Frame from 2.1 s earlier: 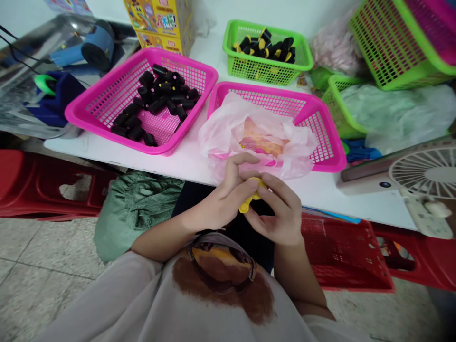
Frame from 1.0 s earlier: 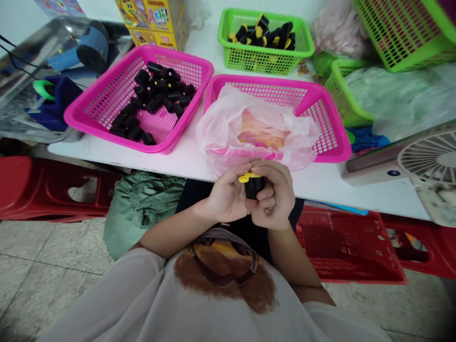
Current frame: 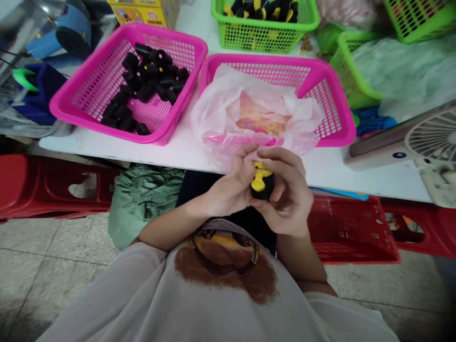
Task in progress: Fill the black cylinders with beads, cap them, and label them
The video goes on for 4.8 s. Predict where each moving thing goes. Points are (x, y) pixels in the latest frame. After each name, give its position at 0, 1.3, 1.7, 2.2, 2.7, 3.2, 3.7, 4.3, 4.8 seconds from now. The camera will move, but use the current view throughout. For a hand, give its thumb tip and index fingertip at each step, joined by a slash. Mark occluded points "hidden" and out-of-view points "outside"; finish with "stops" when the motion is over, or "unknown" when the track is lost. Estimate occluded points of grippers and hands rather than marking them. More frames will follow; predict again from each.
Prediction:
black cylinder: (264, 184) (249, 191) (246, 184) (255, 157) hidden hidden hidden hidden hidden
yellow flip cap: (259, 176) (256, 197) (255, 187) (252, 154) hidden hidden hidden hidden hidden
black cylinder: hidden hidden hidden hidden hidden hidden (162, 88) (212, 100) (226, 102)
small pink tube scoop: hidden hidden hidden hidden hidden hidden hidden (267, 121) (267, 130)
left hand: (265, 163)/(272, 163) (252, 208)/(260, 186) (243, 196)/(252, 192) (240, 174)/(243, 162) (203, 176)/(218, 169) (177, 99)/(176, 90) (177, 93)/(166, 84) (221, 113)/(212, 72) (231, 112)/(235, 92)
right hand: (249, 197)/(257, 167) (235, 202)/(258, 174) (237, 192)/(253, 179) (245, 158)/(247, 141) (257, 12)/outside (256, 103)/(254, 110) (256, 139)/(255, 137) (253, 124)/(263, 120) (233, 122)/(236, 132)

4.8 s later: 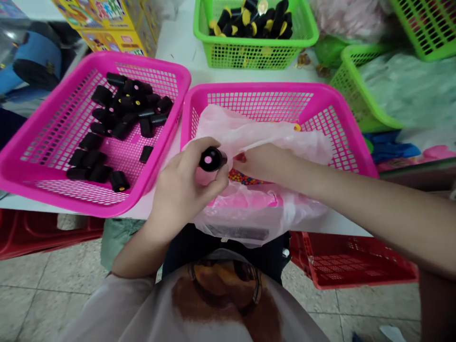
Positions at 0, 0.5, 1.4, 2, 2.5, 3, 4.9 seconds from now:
black cylinder: (212, 160) (212, 162) (215, 163) (214, 160) (211, 170) (243, 165) (242, 166)
small pink tube scoop: (266, 173) (266, 176) hidden hidden (240, 173) (264, 149) hidden
left hand: (219, 167)/(222, 149) (222, 172)/(227, 148) (226, 171)/(228, 150) (227, 170)/(222, 150) (222, 179)/(219, 156) (247, 173)/(243, 162) (241, 171)/(243, 164)
right hand: (226, 161)/(230, 170) (267, 178)/(262, 182) (236, 172)/(232, 170) unknown

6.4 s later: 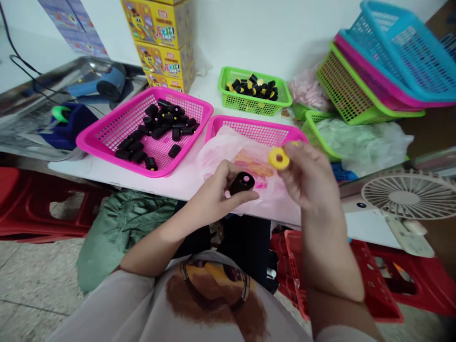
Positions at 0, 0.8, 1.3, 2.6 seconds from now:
black cylinder: (242, 183) (240, 217) (241, 225) (250, 238)
yellow flip cap: (279, 159) (244, 212) (244, 214) (255, 228)
left hand: (259, 197)/(241, 183) (245, 204)/(240, 206) (250, 200)/(243, 219) unknown
right hand: (280, 139)/(279, 149) (252, 212)/(244, 200) (240, 230)/(243, 209) (243, 238)/(247, 228)

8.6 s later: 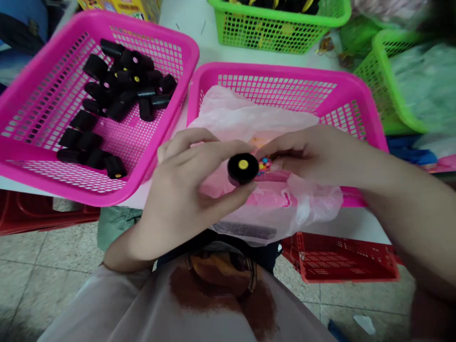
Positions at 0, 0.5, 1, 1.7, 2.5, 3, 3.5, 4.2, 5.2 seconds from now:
black cylinder: (243, 168) (255, 156) (253, 154) (254, 159) (253, 158) (248, 157) (249, 156) (253, 281) (245, 323)
yellow flip cap: hidden hidden hidden hidden hidden hidden hidden (352, 102) (237, 322)
small pink tube scoop: (269, 164) (266, 147) (288, 149) (260, 135) (270, 136) (271, 169) hidden hidden hidden
left hand: (246, 178)/(249, 151) (257, 163)/(258, 146) (254, 162)/(260, 143) (256, 165)/(254, 155) (257, 166)/(259, 154) (249, 164)/(250, 153) (250, 166)/(253, 152) (281, 298)/(258, 275) (245, 341)/(249, 266)
right hand: (269, 163)/(245, 163) (276, 139)/(250, 139) (301, 148)/(268, 148) (252, 144)/(245, 125) (261, 145)/(262, 123) (266, 173)/(255, 163) unknown

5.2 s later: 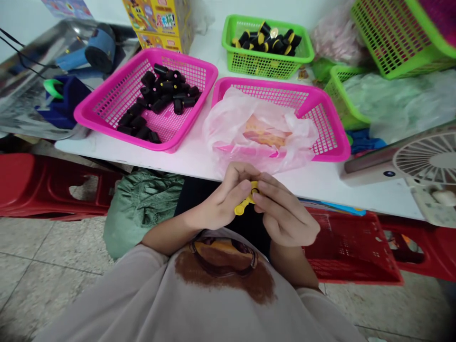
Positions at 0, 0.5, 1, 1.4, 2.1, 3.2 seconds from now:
black cylinder: (252, 196) (255, 203) (267, 200) (261, 196) hidden hidden
yellow flip cap: (247, 197) (249, 192) (268, 199) (263, 191) hidden hidden
black cylinder: (153, 138) (153, 138) (153, 138) (153, 138) (153, 138) (188, 85)
left hand: (253, 183)/(254, 178) (258, 175)/(263, 171) (273, 207)/(271, 170) (264, 201)/(263, 197) (253, 225)/(253, 205) (199, 104)/(187, 75)
right hand: (259, 204)/(258, 197) (257, 204)/(251, 189) (264, 216)/(269, 182) (257, 196)/(247, 174) outside (286, 194)/(273, 202)

